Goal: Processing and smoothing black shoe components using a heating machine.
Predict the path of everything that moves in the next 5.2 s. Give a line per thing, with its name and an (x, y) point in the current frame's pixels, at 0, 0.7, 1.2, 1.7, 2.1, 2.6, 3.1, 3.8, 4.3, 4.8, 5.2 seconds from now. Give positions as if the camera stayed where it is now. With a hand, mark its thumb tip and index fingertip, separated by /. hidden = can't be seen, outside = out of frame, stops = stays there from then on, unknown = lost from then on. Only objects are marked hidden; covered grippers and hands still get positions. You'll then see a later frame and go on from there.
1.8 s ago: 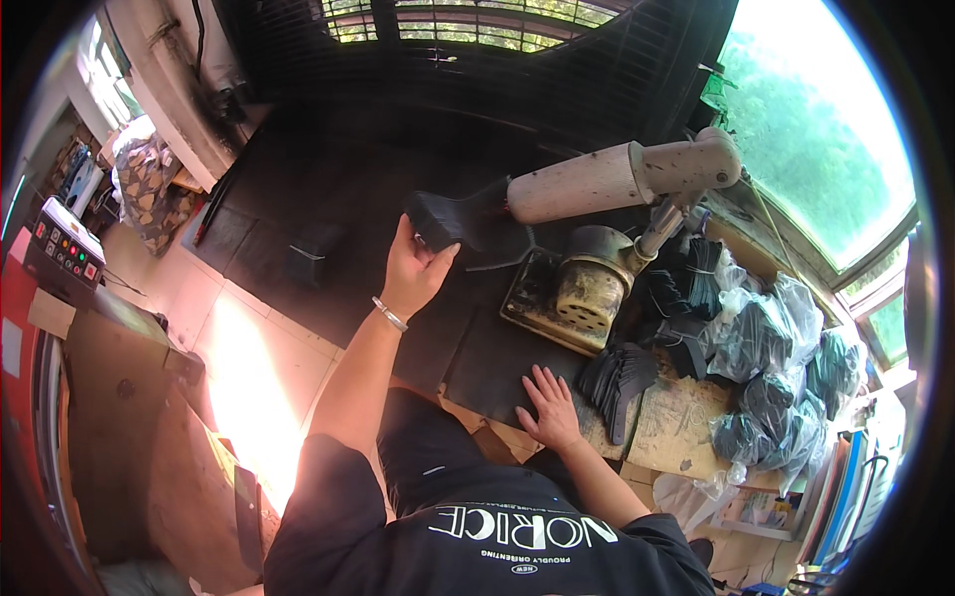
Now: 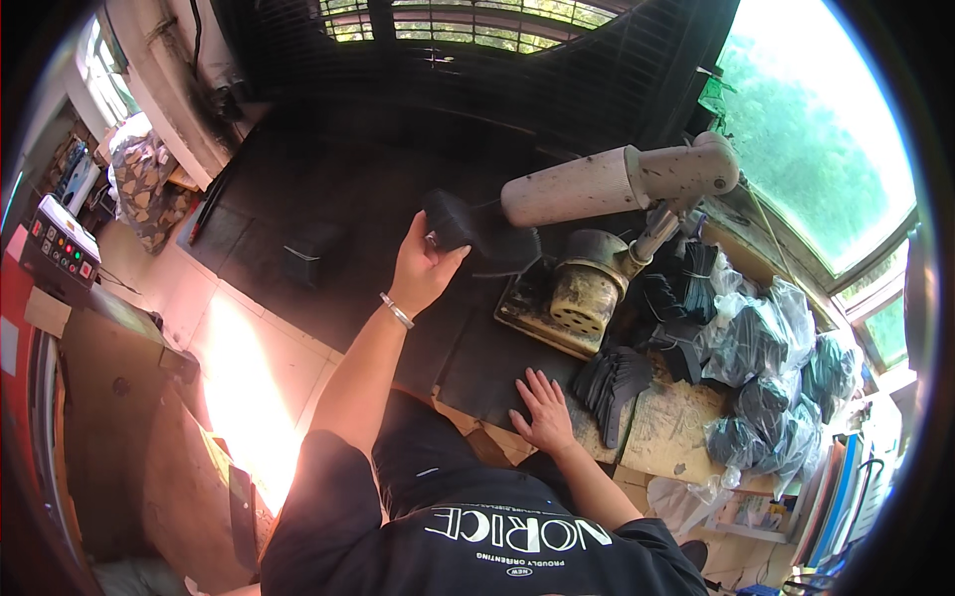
stack of black shoe pieces: (480, 234) (498, 230) (481, 238) (460, 249) (503, 230) (471, 221) (477, 181) (506, 351) (504, 366) (504, 368) (493, 344)
left hand: (464, 250)/(452, 217) (487, 243)/(476, 206) (465, 256)/(453, 218) (441, 271)/(429, 237) (491, 245)/(480, 209) (460, 239)/(446, 206) (475, 206)/(456, 178) (493, 371)/(495, 335) (487, 388)/(492, 342) (488, 391)/(492, 369) (483, 371)/(491, 339)

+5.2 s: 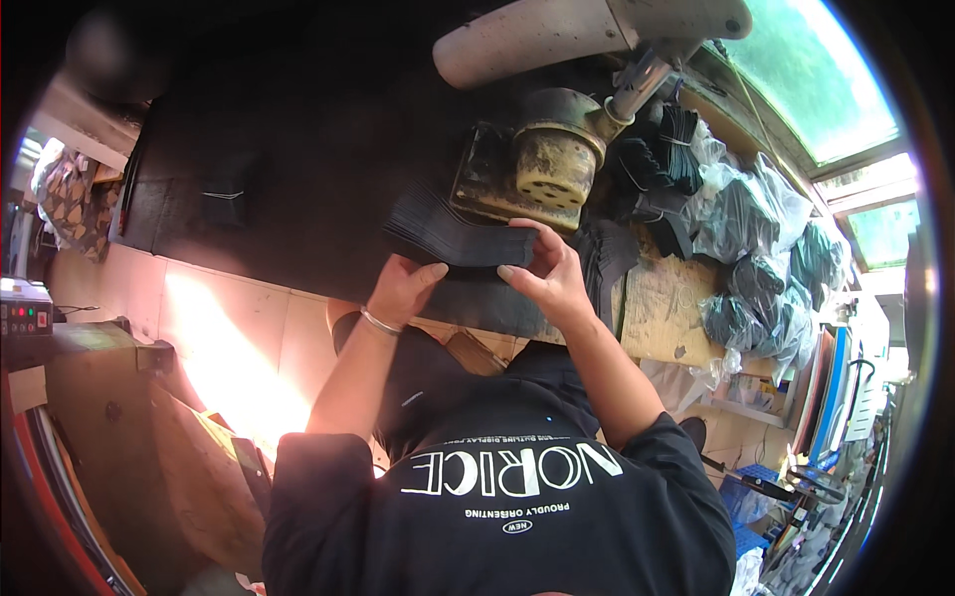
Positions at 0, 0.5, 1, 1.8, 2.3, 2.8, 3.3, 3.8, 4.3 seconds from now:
stack of black shoe pieces: (457, 238) (455, 195) (458, 148) (470, 100) (465, 114) (460, 124) (462, 148) (459, 117) (457, 97)
left hand: (450, 273)/(453, 233) (456, 232)/(470, 208) (458, 172)/(467, 157) (477, 110)/(482, 95) (475, 130)/(479, 112) (469, 153)/(474, 133) (459, 177)/(467, 161) (459, 140)/(470, 128) (458, 108)/(463, 92)
right hand: (505, 274)/(508, 226) (472, 238)/(498, 196) (481, 216)/(509, 183) unknown

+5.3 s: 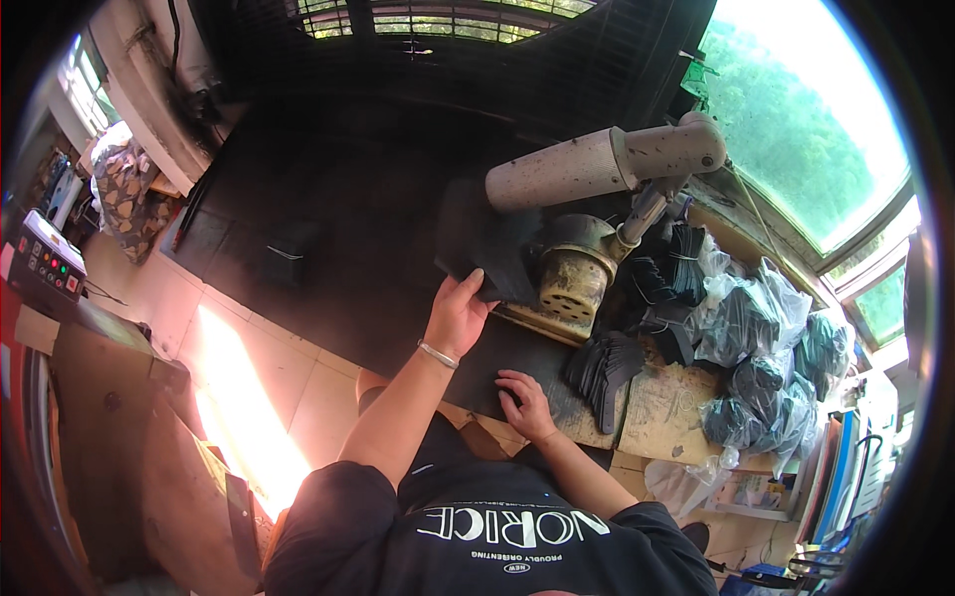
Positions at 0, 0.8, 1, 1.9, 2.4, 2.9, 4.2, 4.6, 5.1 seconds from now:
stack of black shoe pieces: (483, 243) (477, 203) (479, 212) (471, 233) (474, 192) (467, 226) (469, 200) (476, 202) (483, 229)
left hand: (474, 272)/(480, 257) (482, 227)/(487, 213) (480, 238)/(484, 219) (465, 264)/(471, 248) (477, 219)/(482, 208) (461, 255)/(465, 235) (452, 213)/(460, 196) (462, 218)/(472, 190) (462, 245)/(475, 221)
right hand: (503, 396)/(501, 384) (502, 397)/(499, 386) (502, 397)/(499, 387) (503, 396)/(500, 385) (501, 398)/(499, 388) (502, 397)/(499, 387) (511, 227)/(511, 221) (520, 235)/(519, 225) (523, 265)/(523, 254)

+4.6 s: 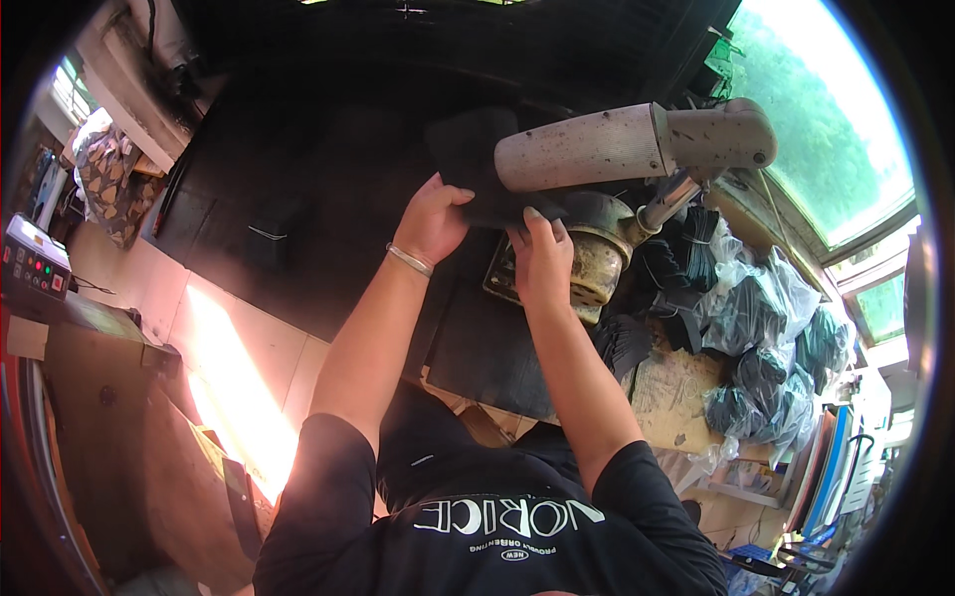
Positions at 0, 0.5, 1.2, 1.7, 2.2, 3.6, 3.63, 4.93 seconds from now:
stack of black shoe pieces: (480, 174) (488, 206) (493, 225) (477, 177) (483, 210) stops
left hand: (464, 193)/(475, 162) (464, 223)/(479, 196) (447, 219)/(468, 207) (437, 154)/(463, 144) (436, 194)/(461, 184) (416, 187)/(441, 177) (416, 190)/(440, 180) (480, 213)/(485, 193)
right hand: (529, 213)/(528, 200) (532, 246)/(531, 233) (529, 260)/(530, 244) (521, 213)/(520, 201) (519, 250)/(522, 236) (499, 245)/(506, 231) (498, 249)/(504, 235) (511, 249)/(501, 232)

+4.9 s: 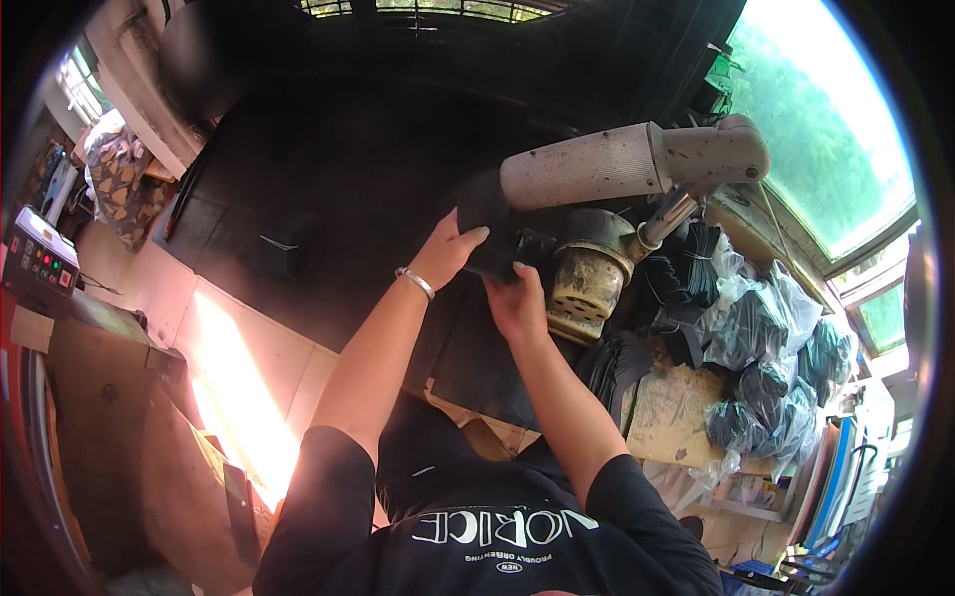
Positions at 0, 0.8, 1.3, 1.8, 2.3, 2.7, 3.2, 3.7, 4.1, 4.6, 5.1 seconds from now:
stack of black shoe pieces: (488, 226) (499, 233) (496, 238) (492, 245) (486, 251) (476, 256) (492, 243) (472, 280) (492, 308) (534, 354) (534, 361)
left hand: (487, 229)/(492, 211) (499, 234)/(499, 193) (492, 248)/(492, 206) (487, 258)/(486, 215) (481, 268)/(476, 227) (467, 277)/(467, 242) (487, 250)/(490, 218) (446, 279)/(455, 261) (489, 331)/(488, 300) (515, 394)/(505, 337) (513, 387)/(508, 343)
right hand: (517, 265)/(507, 249) (518, 262)/(507, 245) (515, 273)/(506, 257) (512, 282)/(502, 264) (509, 290)/(500, 271) (503, 295)/(493, 272) (514, 282)/(507, 264) (541, 303)/(521, 287) (466, 357)/(483, 332) (517, 382)/(505, 354) (525, 378)/(514, 361)

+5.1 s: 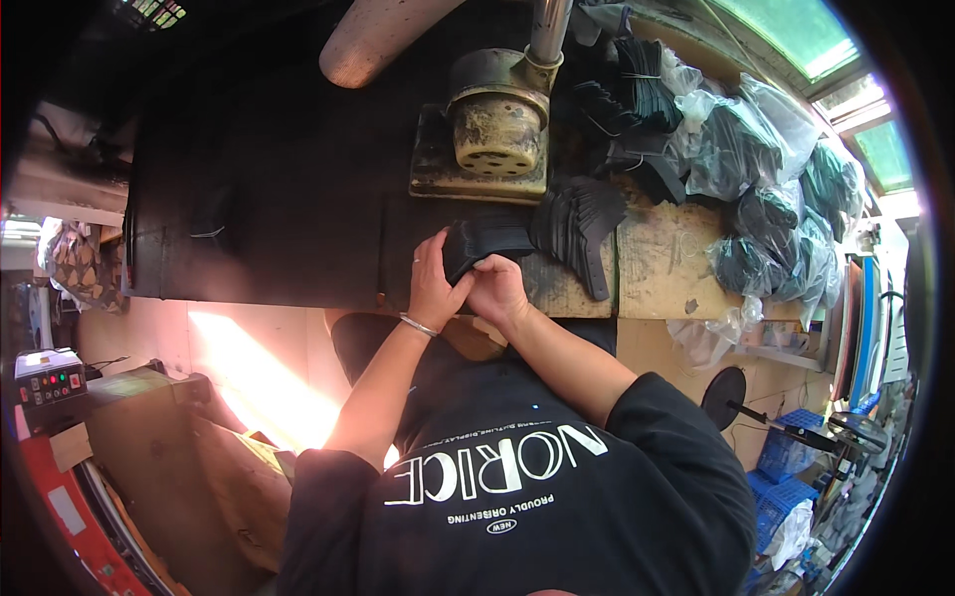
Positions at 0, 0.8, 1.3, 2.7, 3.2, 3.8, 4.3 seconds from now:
stack of black shoe pieces: (485, 240) (457, 258) (451, 255) (323, 110) (337, 70) (324, 76) (305, 87)
left hand: (474, 275)/(449, 229) (467, 282)/(438, 237) (465, 279)/(430, 233) (328, 149)/(297, 119) (360, 107)/(322, 65) (342, 117)/(305, 81) (318, 131)/(281, 96)
right hand: (480, 262)/(463, 247) (481, 276)/(456, 221) (471, 272)/(455, 220) (484, 288)/(466, 270) stops

